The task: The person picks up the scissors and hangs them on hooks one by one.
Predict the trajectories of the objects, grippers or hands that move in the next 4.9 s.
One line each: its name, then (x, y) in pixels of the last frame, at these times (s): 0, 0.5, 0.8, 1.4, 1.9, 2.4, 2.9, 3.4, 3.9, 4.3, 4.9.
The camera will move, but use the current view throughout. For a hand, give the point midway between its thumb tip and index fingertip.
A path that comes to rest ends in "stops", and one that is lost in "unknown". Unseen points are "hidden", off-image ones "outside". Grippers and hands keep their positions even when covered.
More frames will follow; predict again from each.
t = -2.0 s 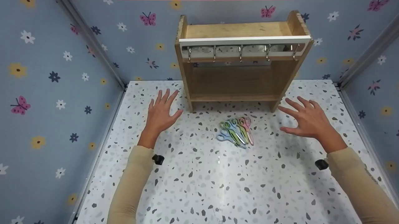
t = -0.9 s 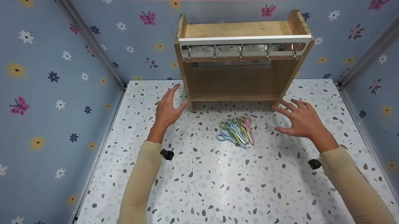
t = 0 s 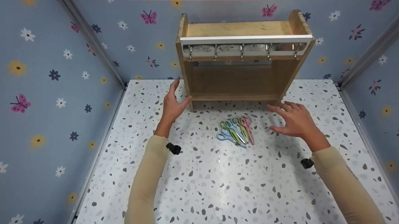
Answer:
right hand: (265, 115) (261, 116) (259, 118) (255, 120) (252, 123) (251, 127) (248, 129) stops

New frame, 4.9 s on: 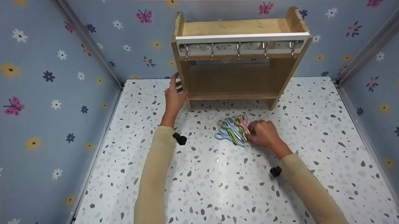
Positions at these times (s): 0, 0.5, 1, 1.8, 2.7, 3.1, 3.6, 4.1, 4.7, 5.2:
pink scissors: (245, 126) (244, 125) (243, 125) (242, 125) (246, 116) (248, 111) (249, 104) (252, 99) (255, 94) (260, 88)
right hand: (244, 130) (243, 126) (244, 128) (246, 128) (248, 119) (250, 114) (252, 108) (254, 103) (257, 99) (262, 93)

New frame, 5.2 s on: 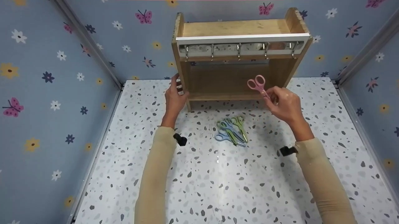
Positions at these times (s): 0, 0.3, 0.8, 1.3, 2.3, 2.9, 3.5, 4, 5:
pink scissors: (261, 88) (264, 85) (270, 81) (275, 78) (287, 72) stops
right hand: (262, 94) (266, 91) (270, 86) (275, 83) (286, 78) (285, 77) stops

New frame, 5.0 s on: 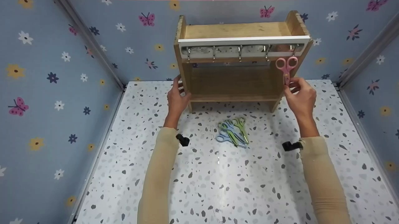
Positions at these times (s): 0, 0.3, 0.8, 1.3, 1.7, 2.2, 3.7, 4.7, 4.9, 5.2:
right hand: (283, 80) (282, 80) (283, 81) (283, 84) (283, 87) (281, 92) (266, 100) (252, 106) (249, 108) (243, 113)

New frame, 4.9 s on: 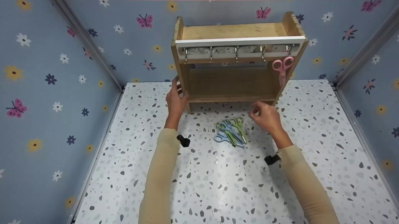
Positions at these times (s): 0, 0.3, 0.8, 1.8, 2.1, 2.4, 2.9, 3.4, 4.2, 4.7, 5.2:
right hand: (247, 108) (240, 113) (235, 119) (230, 128) stops

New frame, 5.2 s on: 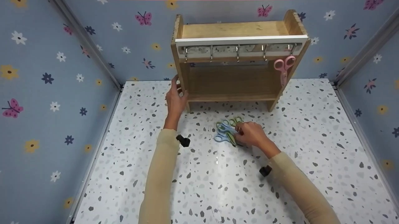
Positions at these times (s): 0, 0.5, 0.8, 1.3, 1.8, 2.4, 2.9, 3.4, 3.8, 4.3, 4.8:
light blue scissors: (231, 129) (232, 127) (232, 125) (232, 120) (234, 117) (235, 113) (238, 110) (240, 105) (242, 101) (244, 97) (248, 93)
right hand: (231, 131) (233, 128) (233, 127) (234, 122) (235, 119) (237, 115) (241, 112) (244, 108) (245, 105) (246, 102) (250, 99)

